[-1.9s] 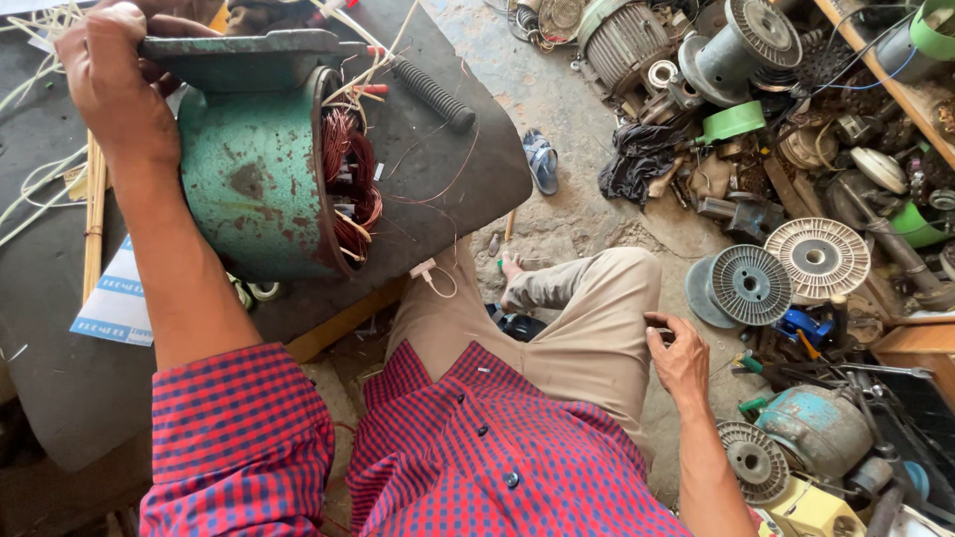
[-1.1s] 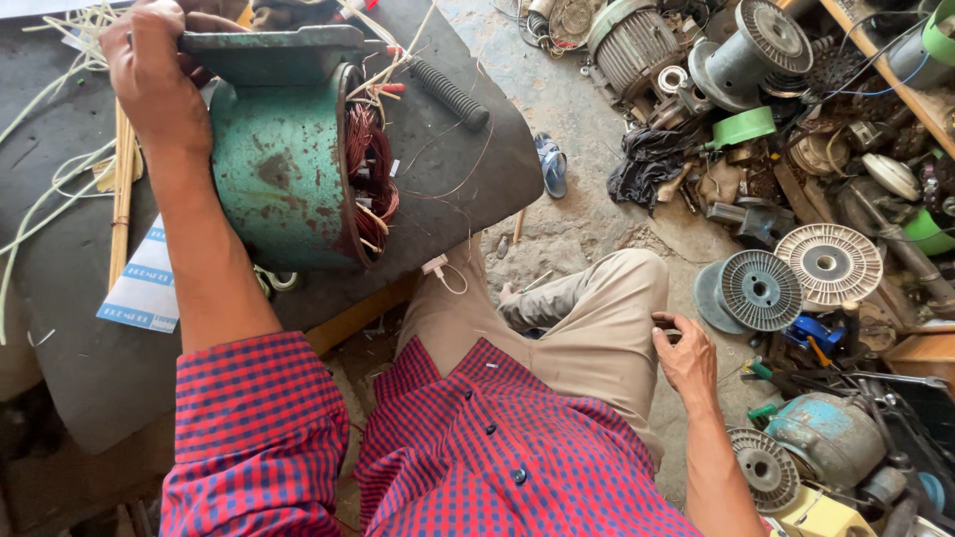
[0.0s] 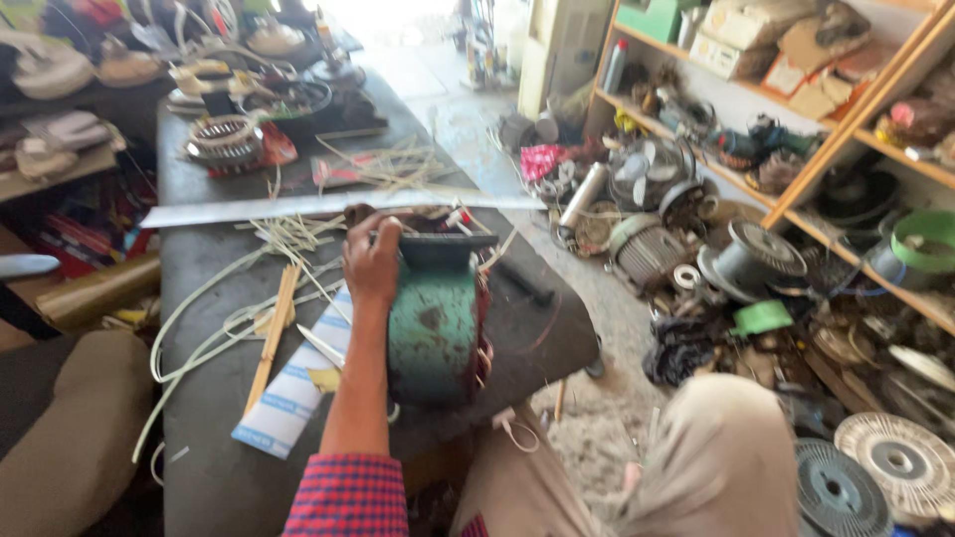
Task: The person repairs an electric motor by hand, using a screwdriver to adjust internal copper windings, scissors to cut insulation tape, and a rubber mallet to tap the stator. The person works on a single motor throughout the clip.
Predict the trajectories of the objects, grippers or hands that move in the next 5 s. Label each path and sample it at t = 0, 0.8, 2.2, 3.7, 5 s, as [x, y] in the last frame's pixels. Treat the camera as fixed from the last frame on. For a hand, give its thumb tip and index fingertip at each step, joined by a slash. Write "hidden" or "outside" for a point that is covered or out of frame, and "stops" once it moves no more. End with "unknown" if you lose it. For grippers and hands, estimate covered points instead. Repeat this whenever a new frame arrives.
green motor stator with copper windings: [436, 318] [438, 321] [445, 325] [435, 284] [414, 316]
left hand: [390, 222]/[384, 215] [395, 230]/[408, 219] [383, 244]/[368, 207] [406, 238]/[412, 191] [353, 332]/[358, 332]
right hand: [690, 447]/[687, 445] [711, 318]/[701, 320] [465, 269]/[454, 266] [474, 333]/[472, 316] [472, 324]/[478, 298]

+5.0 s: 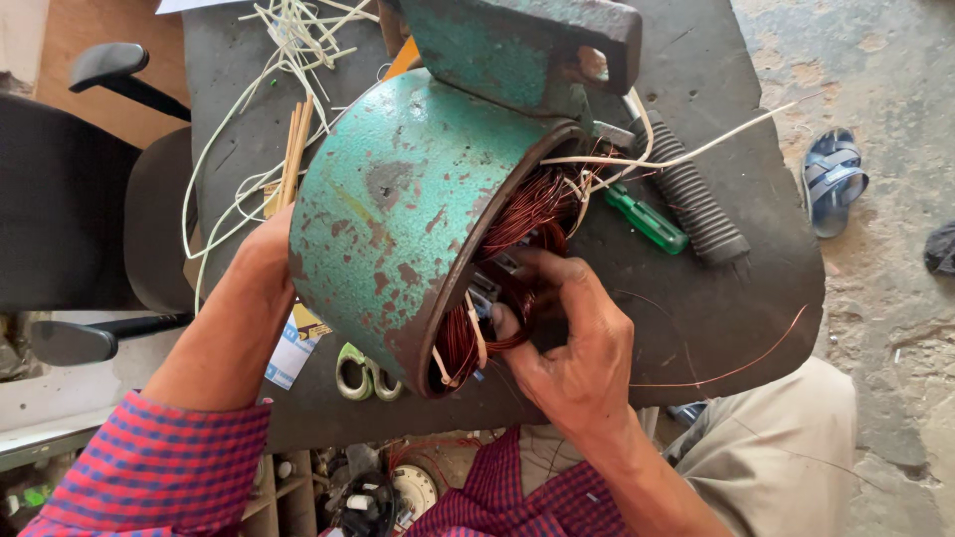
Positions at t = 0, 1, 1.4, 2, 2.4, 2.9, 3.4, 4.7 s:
green motor stator with copper windings: [440, 216] [446, 211] [443, 212] [471, 206] [499, 221] [497, 212] [455, 199] [461, 225]
left hand: [372, 204]/[390, 193] [351, 254]/[364, 226] [341, 268]/[360, 227] [386, 240]/[403, 203] [444, 256]/[450, 182] [450, 227]/[455, 169] [404, 204]/[413, 170] [372, 227]/[397, 215]
right hand: [498, 306]/[524, 253] [500, 291]/[554, 229] [512, 305]/[495, 274] [543, 335]/[547, 319] [550, 320]/[546, 283] [529, 308]/[537, 276] [497, 320]/[511, 282] [527, 304]/[548, 256]

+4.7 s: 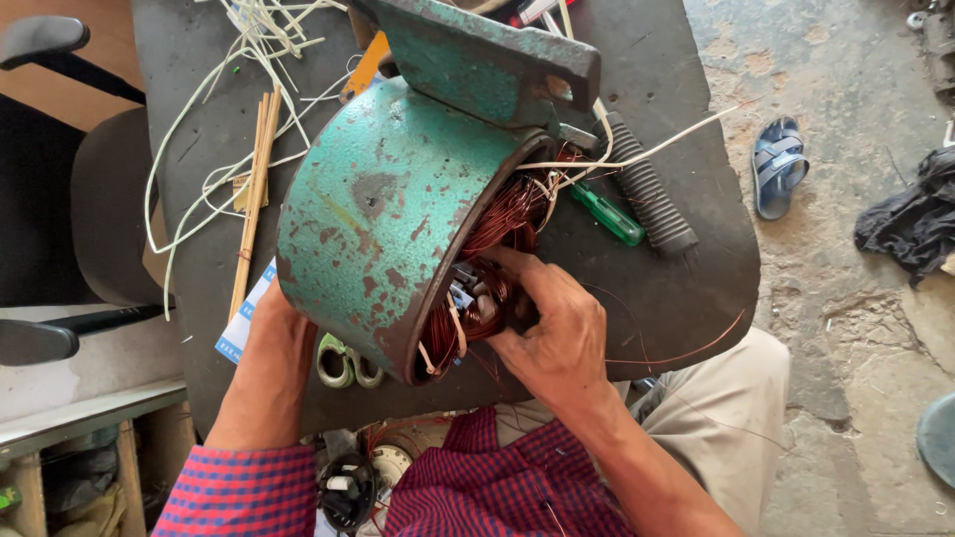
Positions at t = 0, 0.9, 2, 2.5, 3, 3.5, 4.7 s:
left hand: [333, 218]/[359, 204] [330, 222]/[351, 210] [335, 221]/[345, 203] [330, 233]/[342, 209] [315, 219]/[338, 206] [314, 230]/[332, 213] [345, 218]/[365, 202]
right hand: [476, 298]/[495, 249] [471, 291]/[497, 258] [488, 308]/[495, 295] [485, 316]/[485, 287] [497, 340]/[489, 298] [490, 334]/[476, 285] [486, 316]/[492, 300]

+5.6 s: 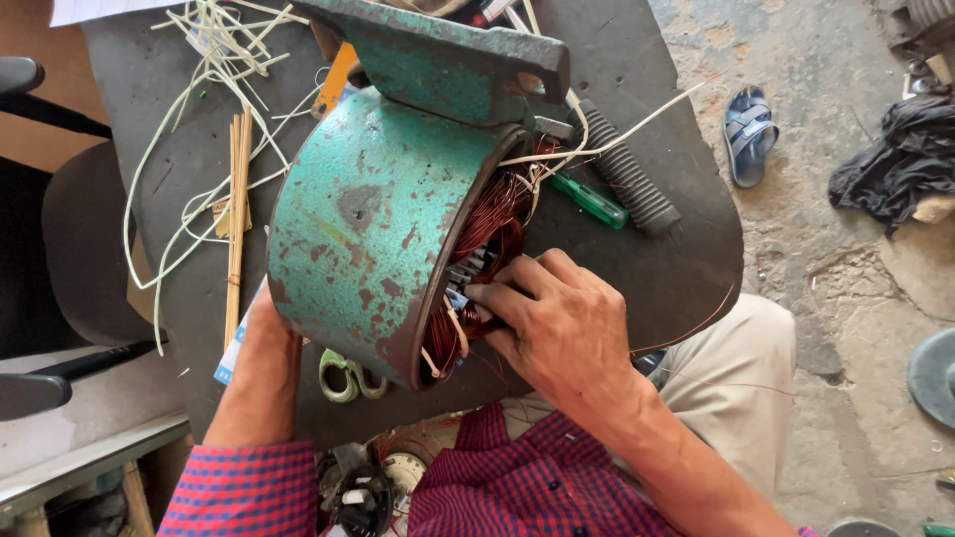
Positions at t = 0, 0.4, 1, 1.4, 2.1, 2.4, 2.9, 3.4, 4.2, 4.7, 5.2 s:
green motor stator with copper windings: [406, 221] [415, 215] [426, 213] [425, 211] [432, 214] [433, 213] [423, 197] [402, 204] [372, 257] [331, 307] [331, 307]
green-handled scissors: [346, 370] [346, 370] [346, 370] [346, 370] [346, 370] [346, 370] [346, 370] [346, 370] [346, 370] [346, 370] [319, 324]
white and blue printed insulation paper strip: [243, 336] [243, 336] [243, 336] [243, 336] [243, 336] [243, 336] [243, 336] [243, 336] [243, 336] [179, 367] [214, 352]
left hand: [298, 232]/[312, 215] [316, 233]/[330, 214] [317, 234]/[332, 213] [314, 214]/[333, 194] [351, 203]/[376, 186] [373, 215]/[400, 201] [381, 216]/[407, 202] [382, 232]/[415, 221] [372, 247]/[392, 216] [258, 368]/[195, 328] [273, 380]/[198, 386]
right hand: [484, 329]/[475, 290] [491, 323]/[474, 286] [495, 304]/[473, 268] [482, 297]/[483, 274] [494, 314]/[485, 280] [500, 332]/[477, 282] [494, 318]/[481, 277] [484, 317]/[477, 278] [545, 376]/[527, 339] [348, 488]/[317, 468] [345, 358]/[320, 316]

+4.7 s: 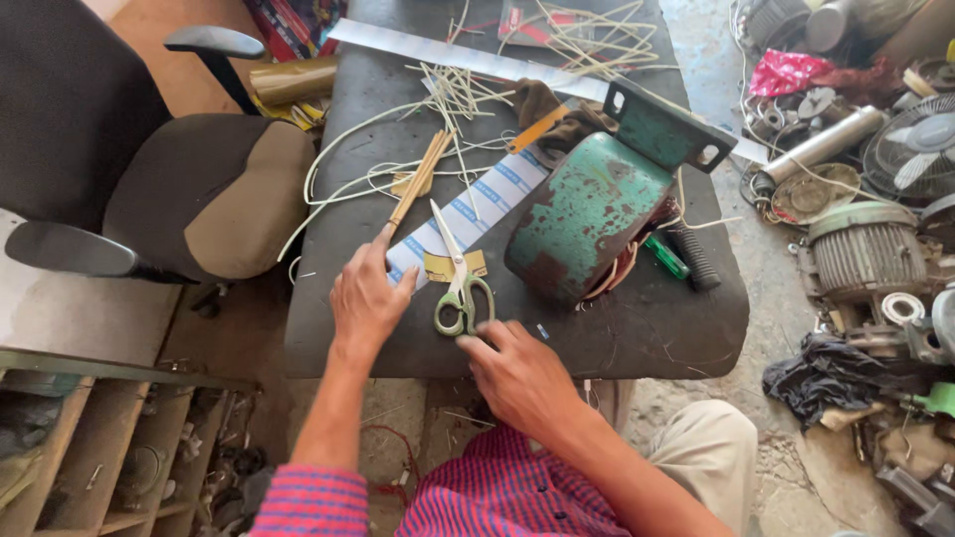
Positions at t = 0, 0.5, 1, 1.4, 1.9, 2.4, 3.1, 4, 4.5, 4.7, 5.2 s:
green-handled scissors: [460, 277] [463, 269] [471, 364] [458, 353] [448, 340] [450, 336] [437, 327] [483, 393] [495, 393] [497, 390] [500, 384]
white and blue printed insulation paper strip: [470, 213] [446, 231] [443, 230] [447, 226] [448, 220] [455, 214] [463, 216] [458, 228] stops
small blue and white insulation paper piece: hidden hidden hidden hidden hidden hidden [388, 277] [421, 307] [448, 308] [453, 307] [454, 304]
left hand: [416, 274]/[386, 229] [392, 299]/[318, 281] [389, 292]/[357, 257] [392, 294]/[361, 258] [393, 290]/[364, 259] [397, 288]/[366, 257] [399, 289]/[374, 258] [431, 302]/[413, 286] [457, 307]/[434, 294] [463, 306]/[440, 294] [464, 302]/[443, 289]
right hand: [473, 368]/[462, 340] [464, 302]/[469, 264] [485, 407]/[469, 360] [466, 368]/[452, 354] [450, 356]/[440, 340] [450, 358]/[440, 337] [433, 347]/[425, 324] [489, 434]/[479, 382] [487, 428]/[484, 370] [487, 425]/[486, 368] [490, 418]/[490, 365]

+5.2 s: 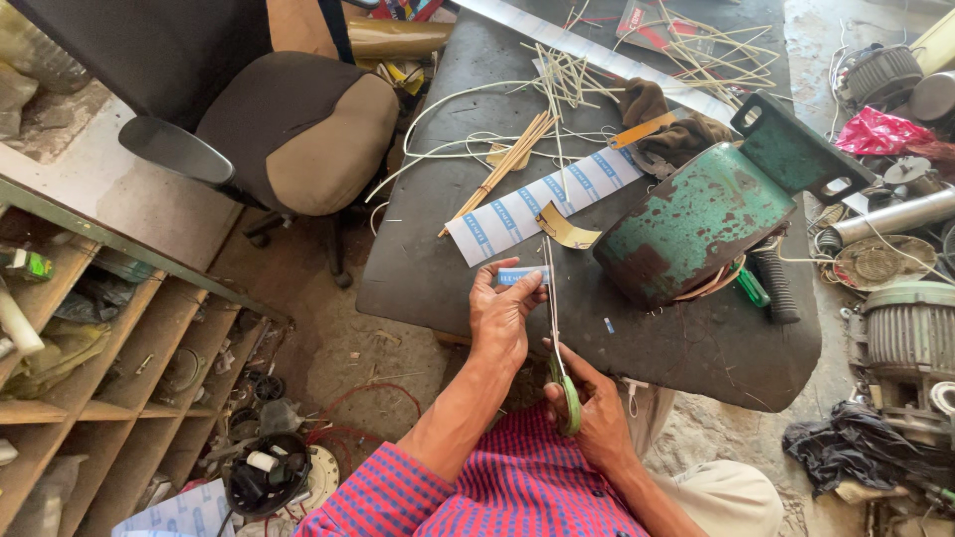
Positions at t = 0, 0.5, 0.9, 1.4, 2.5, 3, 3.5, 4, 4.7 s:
green-handled scissors: [558, 358] [571, 364] [589, 381] [576, 383] [572, 380] [576, 378] [574, 389] [573, 370] [578, 402]
small blue and white insulation paper piece: [522, 276] [517, 281] [543, 280] [549, 282] [547, 281] [542, 285] [543, 290] [549, 299] [549, 299]
left hand: [534, 275]/[513, 261] [532, 286]/[504, 248] [541, 297]/[531, 257] [557, 302]/[545, 260] [552, 301]/[542, 261] [547, 305]/[536, 265] [549, 309]/[538, 268] [557, 321]/[553, 281] [555, 319]/[549, 278]
right hand: [541, 387]/[545, 342] [551, 387]/[560, 341] [585, 417]/[577, 367] [561, 421]/[565, 369] [553, 415]/[563, 363] [577, 411]/[563, 363] [572, 428]/[564, 369] [560, 403]/[567, 354] [587, 441]/[563, 382]

